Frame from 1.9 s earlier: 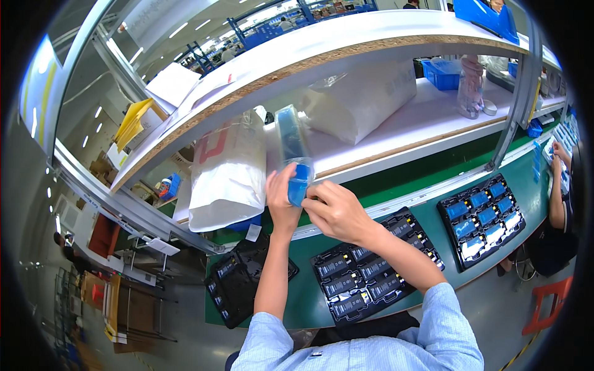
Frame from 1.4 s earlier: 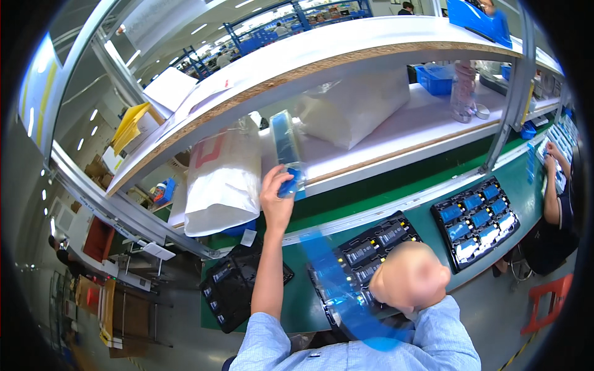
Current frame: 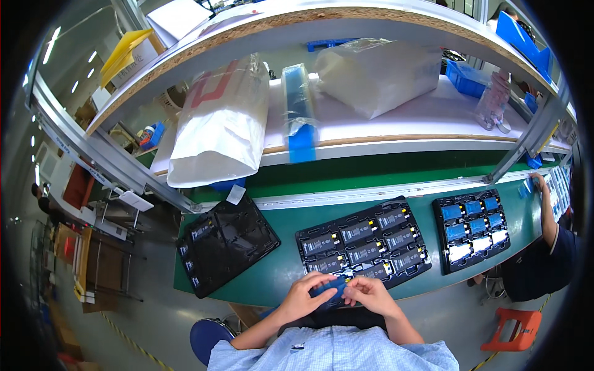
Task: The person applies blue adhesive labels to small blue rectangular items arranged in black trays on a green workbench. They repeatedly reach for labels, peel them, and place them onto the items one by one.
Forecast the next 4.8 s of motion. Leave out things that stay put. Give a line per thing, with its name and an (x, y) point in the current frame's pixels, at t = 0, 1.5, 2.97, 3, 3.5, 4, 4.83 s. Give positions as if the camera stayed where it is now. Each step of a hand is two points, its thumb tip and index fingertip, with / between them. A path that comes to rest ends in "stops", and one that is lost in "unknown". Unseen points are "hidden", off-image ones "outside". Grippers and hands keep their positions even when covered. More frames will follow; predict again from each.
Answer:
clear backing strip with blue labels: (311, 297) (281, 302) (253, 300) (254, 300) (254, 300) (312, 298) (309, 311)
blue adhesive label: hidden (329, 284) (319, 246) stops
left hand: (331, 290)/(334, 279) (266, 267)/(269, 270) (306, 274)/(308, 256) (306, 275)/(308, 256) (305, 275)/(309, 256) (316, 290)/(318, 275) (317, 302)/(313, 300)
right hand: (346, 291)/(344, 291) (342, 279)/(342, 277) (332, 243)/(334, 243) (332, 243)/(334, 243) (330, 242)/(336, 242) (331, 288)/(331, 289) (323, 306)/(323, 299)

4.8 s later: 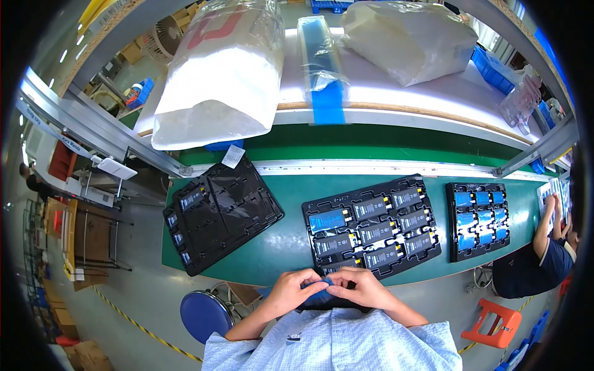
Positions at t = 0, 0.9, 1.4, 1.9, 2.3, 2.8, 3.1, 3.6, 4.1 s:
clear backing strip with blue labels: (316, 294) (312, 295) (318, 290) (321, 290) (319, 290) (321, 295) (324, 286) (329, 303) (299, 295)
blue adhesive label: (325, 286) (333, 246) stops
blue adhesive label: hidden hidden hidden hidden hidden hidden hidden (337, 300) (367, 272)
left hand: (325, 285)/(319, 282) (311, 271)/(309, 266) (313, 268)/(314, 253) (309, 271)/(319, 253) (312, 269)/(318, 255) (316, 285)/(317, 277) (318, 292)/(313, 265) (323, 311)/(314, 306) (308, 303)/(293, 302)
right hand: (331, 289)/(330, 281) (350, 243)/(351, 243) (345, 242)/(348, 244) (345, 242)/(348, 242) (351, 245)/(359, 242) (334, 295)/(336, 287) (332, 295)/(339, 295) (344, 298)/(344, 294) (382, 267)/(380, 269)

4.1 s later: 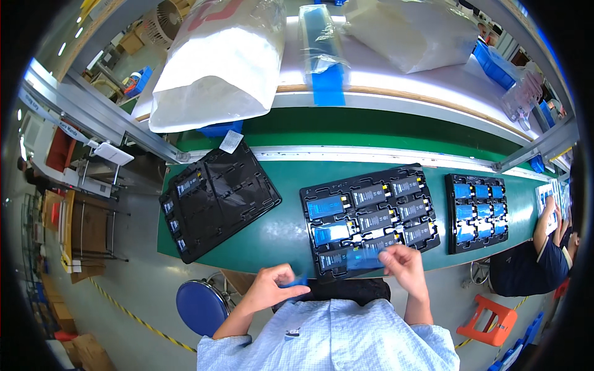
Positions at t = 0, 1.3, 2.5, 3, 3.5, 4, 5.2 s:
clear backing strip with blue labels: (295, 283) (316, 287) (331, 271) (334, 238) hidden hidden hidden
blue adhesive label: (365, 260) (336, 259) stops
blue adhesive label: hidden hidden (357, 268) (371, 197) stops
left hand: (304, 291)/(289, 290) (315, 294)/(310, 289) (324, 271)/(306, 273) (347, 237)/(347, 227) (349, 225)/(347, 210) (350, 224)/(353, 205) (258, 291)/(259, 288)
right hand: (380, 256)/(378, 258) (349, 255)/(352, 256) (371, 268)/(372, 265) (380, 197)/(380, 202) (376, 197)/(377, 202) (376, 197)/(376, 201) (360, 110)/(367, 103)

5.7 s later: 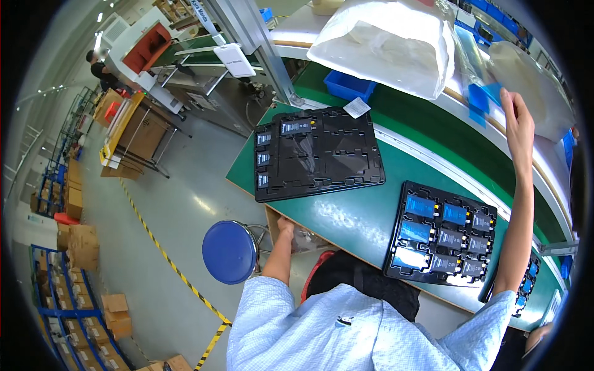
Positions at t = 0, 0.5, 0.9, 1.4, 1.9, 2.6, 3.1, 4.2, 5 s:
clear backing strip with blue labels: (486, 93) (492, 96) (484, 91) (472, 236) (425, 237) (414, 240) (408, 245) (378, 255) (404, 279)
left hand: (292, 212)/(288, 212) (297, 231)/(298, 225) (446, 191)/(460, 167) (458, 120)/(468, 98) (450, 211)/(451, 235) (409, 240)/(433, 232) (406, 248)/(418, 240) (410, 272)/(413, 262) (418, 272)/(418, 270)
right hand: (503, 92)/(504, 104) (511, 98)/(508, 110) (504, 84)/(502, 95) (490, 286)/(488, 284) (471, 224)/(464, 232) (435, 255)/(422, 261) (440, 258)/(432, 265) (416, 274)/(417, 270) (428, 281)/(431, 279)

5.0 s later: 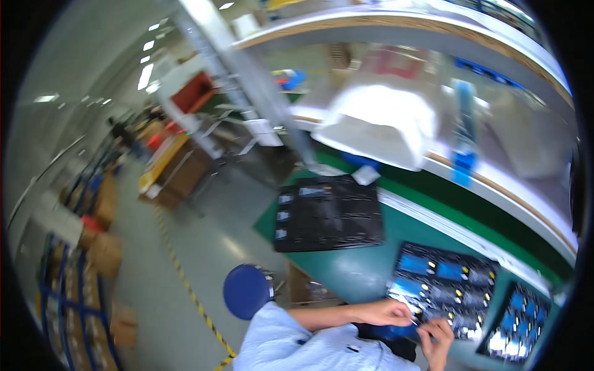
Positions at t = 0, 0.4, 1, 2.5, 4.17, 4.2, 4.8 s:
clear backing strip with blue labels: (394, 329) (388, 311) (371, 290) (374, 294) (371, 297) stops
blue adhesive label: (413, 318) (418, 319) (439, 293) stops
left hand: (407, 323)/(410, 321) (395, 283)/(398, 286) (410, 309)/(418, 302) (411, 308)/(423, 296) stops
right hand: (418, 332)/(422, 330) (429, 326)/(433, 323) (447, 295)/(446, 298) stops

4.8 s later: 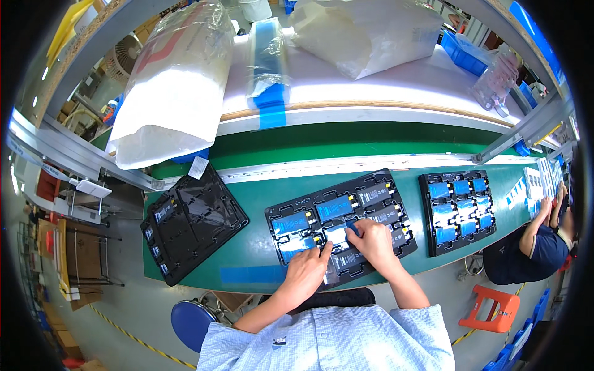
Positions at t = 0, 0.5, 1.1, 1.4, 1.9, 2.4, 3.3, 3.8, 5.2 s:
clear backing strip with blue labels: (276, 275) (282, 287) (316, 305) (311, 300) (320, 299) (323, 302) (321, 297) stops
blue adhesive label: hidden hidden hidden (322, 294) (343, 287) (354, 255) (350, 259) stops
left hand: (323, 266)/(328, 244) (337, 272)/(340, 254) (325, 303)/(325, 293) (322, 292)/(315, 284) (321, 297)/(316, 289) (321, 287)/(316, 288) (331, 284)/(330, 266) (331, 283)/(338, 265) (332, 286)/(330, 264)
right hand: (350, 230)/(357, 229) (345, 272)/(345, 273) (325, 291)/(318, 287) (331, 298)/(326, 287) (360, 283)/(360, 280) (370, 253)/(370, 258) (363, 254)/(365, 255) stops

